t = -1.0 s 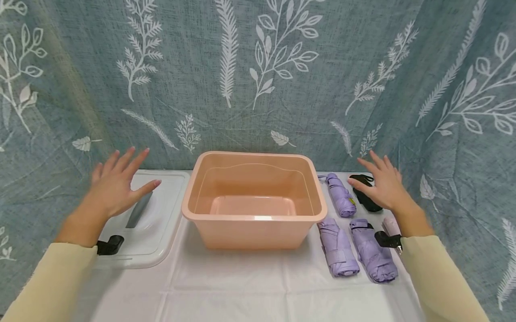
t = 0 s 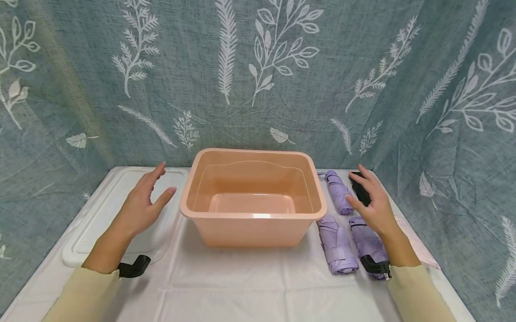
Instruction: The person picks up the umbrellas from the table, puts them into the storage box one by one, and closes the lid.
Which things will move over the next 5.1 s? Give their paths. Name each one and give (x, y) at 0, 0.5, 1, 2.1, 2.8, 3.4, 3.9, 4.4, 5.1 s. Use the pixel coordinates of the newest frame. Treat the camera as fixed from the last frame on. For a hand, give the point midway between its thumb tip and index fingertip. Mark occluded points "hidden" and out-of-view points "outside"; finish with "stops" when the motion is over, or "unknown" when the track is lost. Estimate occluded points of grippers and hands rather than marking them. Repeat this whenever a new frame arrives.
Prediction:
left hand: (163, 176) (173, 179) (179, 174) (183, 179) stops
right hand: (335, 184) (329, 197) (324, 212) (319, 228) (318, 231) (319, 234) (317, 234) (314, 236) (309, 235)

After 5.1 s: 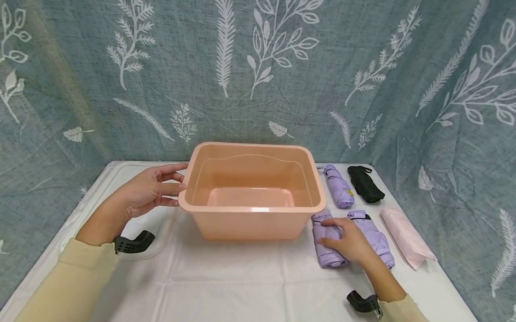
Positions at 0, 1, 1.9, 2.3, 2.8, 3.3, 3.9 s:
lavender folded umbrella: (328, 240) (336, 232) (352, 203) (348, 189) (335, 177) (320, 165) (305, 154)
right hand: (308, 229) (316, 218) (334, 188) (331, 177) (318, 165) (303, 156) (290, 145)

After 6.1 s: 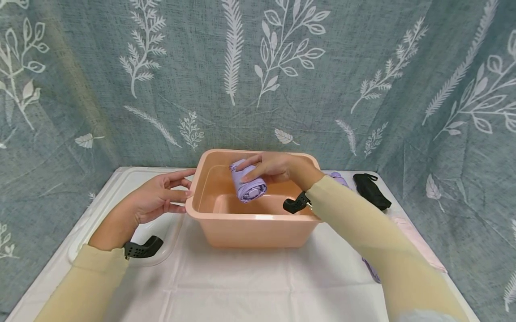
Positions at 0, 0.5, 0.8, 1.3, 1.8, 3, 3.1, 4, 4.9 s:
lavender folded umbrella: (248, 181) (239, 191) (235, 196) (236, 205) (235, 208) (224, 212) stops
right hand: (229, 175) (221, 188) (217, 195) (219, 205) (221, 209) (213, 204) (214, 204) (210, 202) (217, 178)

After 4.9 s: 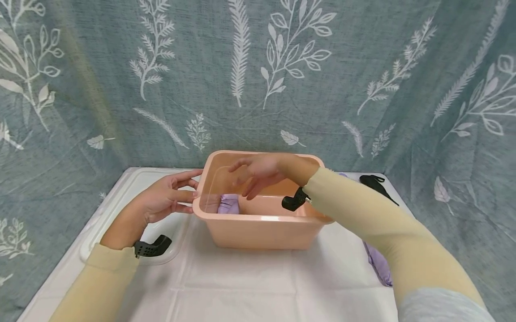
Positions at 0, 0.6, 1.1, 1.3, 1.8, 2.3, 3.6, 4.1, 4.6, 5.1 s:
right hand: (223, 178) (239, 172) (268, 170) (279, 170) (313, 179) (336, 193) (367, 221) (366, 226) (364, 232) (364, 238)

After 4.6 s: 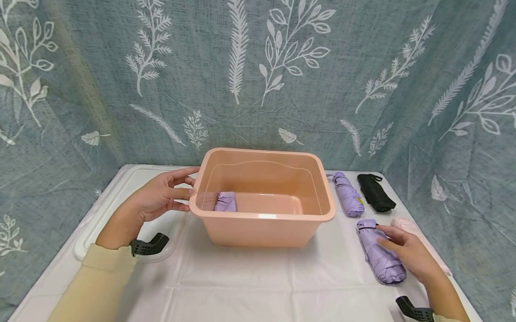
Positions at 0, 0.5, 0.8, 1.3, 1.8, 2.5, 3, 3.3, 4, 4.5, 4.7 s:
lavender folded umbrella with black trim: (381, 252) (381, 252) (381, 252) (379, 251) (378, 250) (374, 251) (366, 249) (361, 244) (358, 232) (360, 218) (360, 212)
right hand: (361, 231) (361, 237) (359, 238) (357, 240) (355, 240) (351, 240) (346, 234) (344, 229) (341, 222) (345, 210) (347, 205)

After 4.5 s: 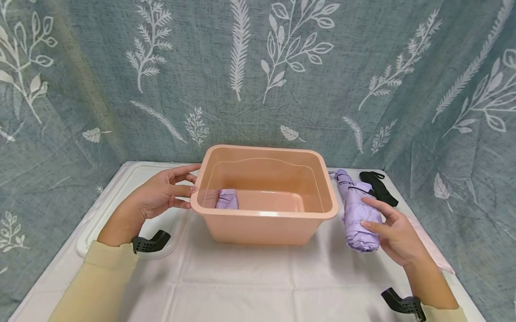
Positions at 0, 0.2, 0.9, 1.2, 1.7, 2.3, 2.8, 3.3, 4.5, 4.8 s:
lavender folded umbrella with black trim: (362, 217) (363, 211) (356, 194) (347, 187) (327, 177) (308, 171) (292, 169) (276, 170) (252, 194) (251, 196)
right hand: (347, 209) (349, 203) (343, 187) (333, 181) (312, 170) (295, 162) (277, 158) (261, 160) (236, 189) (235, 192)

